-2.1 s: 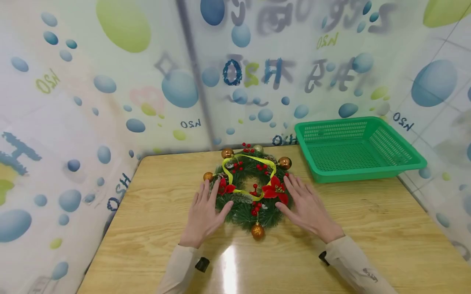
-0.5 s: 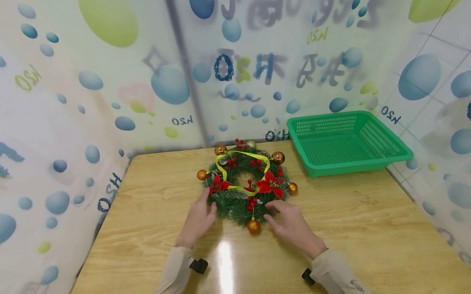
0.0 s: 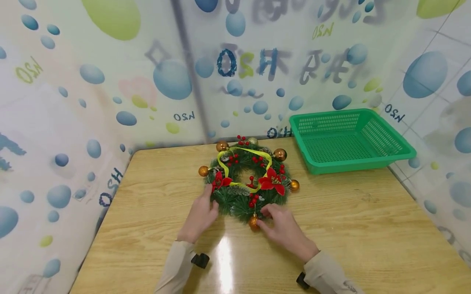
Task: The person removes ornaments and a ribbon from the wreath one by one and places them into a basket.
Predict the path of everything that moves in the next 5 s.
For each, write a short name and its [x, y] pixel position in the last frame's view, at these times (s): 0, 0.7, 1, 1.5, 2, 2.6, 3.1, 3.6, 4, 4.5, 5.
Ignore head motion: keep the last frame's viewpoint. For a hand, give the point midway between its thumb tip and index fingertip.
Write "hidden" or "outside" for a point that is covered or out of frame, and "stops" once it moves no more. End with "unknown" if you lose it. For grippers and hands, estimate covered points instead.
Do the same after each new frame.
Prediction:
small orange-gold ball ornament: [255, 223] [255, 222] [255, 222] [257, 219] [258, 212] [265, 198] [269, 185] [277, 176] [283, 171] [290, 166] [305, 156]
right hand: [255, 219] [250, 222] [250, 222] [254, 220] [254, 214] [260, 199] [265, 186] [274, 177] [279, 172] [287, 166] [302, 155]

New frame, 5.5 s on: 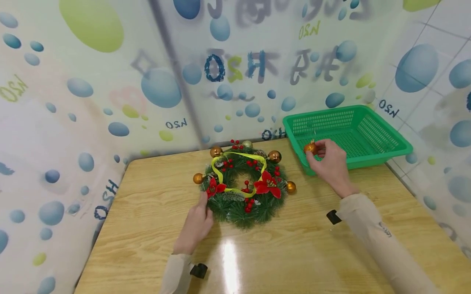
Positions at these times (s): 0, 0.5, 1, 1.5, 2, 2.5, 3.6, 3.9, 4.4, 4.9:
small orange-gold ball ornament: [311, 149] [327, 138] [334, 133] [339, 132] [342, 131] [321, 134] stops
right hand: [308, 149] [323, 139] [329, 136] [336, 135] [340, 133] [343, 132] [335, 143] [330, 146] [323, 151] [314, 158]

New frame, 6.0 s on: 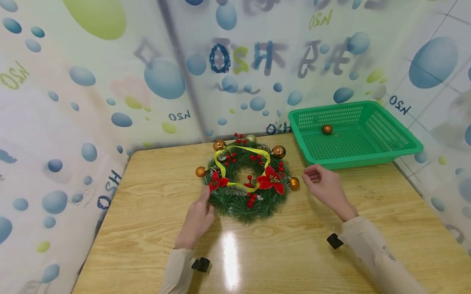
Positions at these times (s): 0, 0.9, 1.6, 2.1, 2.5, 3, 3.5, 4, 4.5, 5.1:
small orange-gold ball ornament: [294, 184] [293, 182] [294, 179] [293, 176] [291, 173] [290, 172] [291, 167] [294, 156] [309, 146] [341, 128]
right hand: [300, 175] [291, 185] [290, 182] [289, 179] [288, 176] [287, 175] [287, 169] [291, 158] [307, 148] [337, 130]

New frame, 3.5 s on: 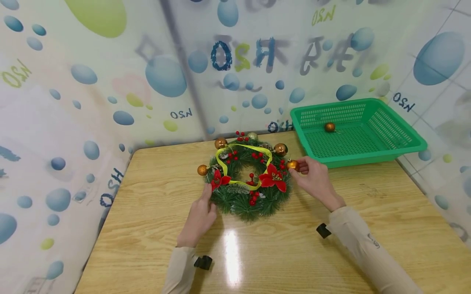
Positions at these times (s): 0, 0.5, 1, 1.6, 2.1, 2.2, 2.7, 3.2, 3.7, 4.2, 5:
small orange-gold ball ornament: [293, 165] [297, 154] [312, 144] [346, 126] [351, 124] [352, 125] [356, 124] [359, 122] [334, 136] stops
right hand: [289, 167] [293, 157] [309, 146] [340, 128] [347, 126] [348, 127] [351, 127] [353, 126] [356, 124] [343, 132] [316, 142]

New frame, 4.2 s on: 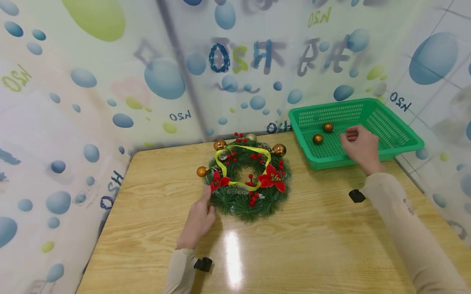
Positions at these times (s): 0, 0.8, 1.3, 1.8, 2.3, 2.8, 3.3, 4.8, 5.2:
left hand: [206, 195] [206, 195] [206, 196] [206, 196] [207, 199] [207, 199] [204, 195] [202, 182] [200, 180]
right hand: [340, 132] [314, 142] [293, 156] [283, 166] [281, 167] [281, 169] [280, 177] [278, 197] [277, 201]

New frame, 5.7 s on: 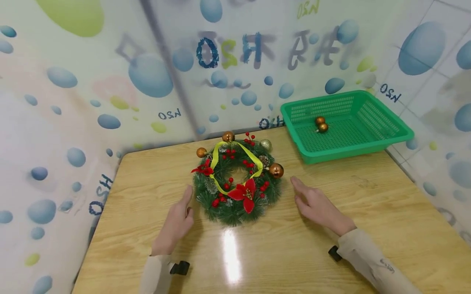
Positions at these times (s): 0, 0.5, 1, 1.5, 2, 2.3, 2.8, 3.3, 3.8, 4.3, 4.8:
left hand: [187, 197] [194, 202] [193, 201] [194, 199] [192, 194] [191, 192] [192, 187] [192, 184] [190, 184] [184, 204] [192, 209]
right hand: [289, 187] [282, 172] [278, 171] [278, 174] [279, 179] [279, 183] [279, 188] [278, 194] [279, 196] [282, 178] [278, 174]

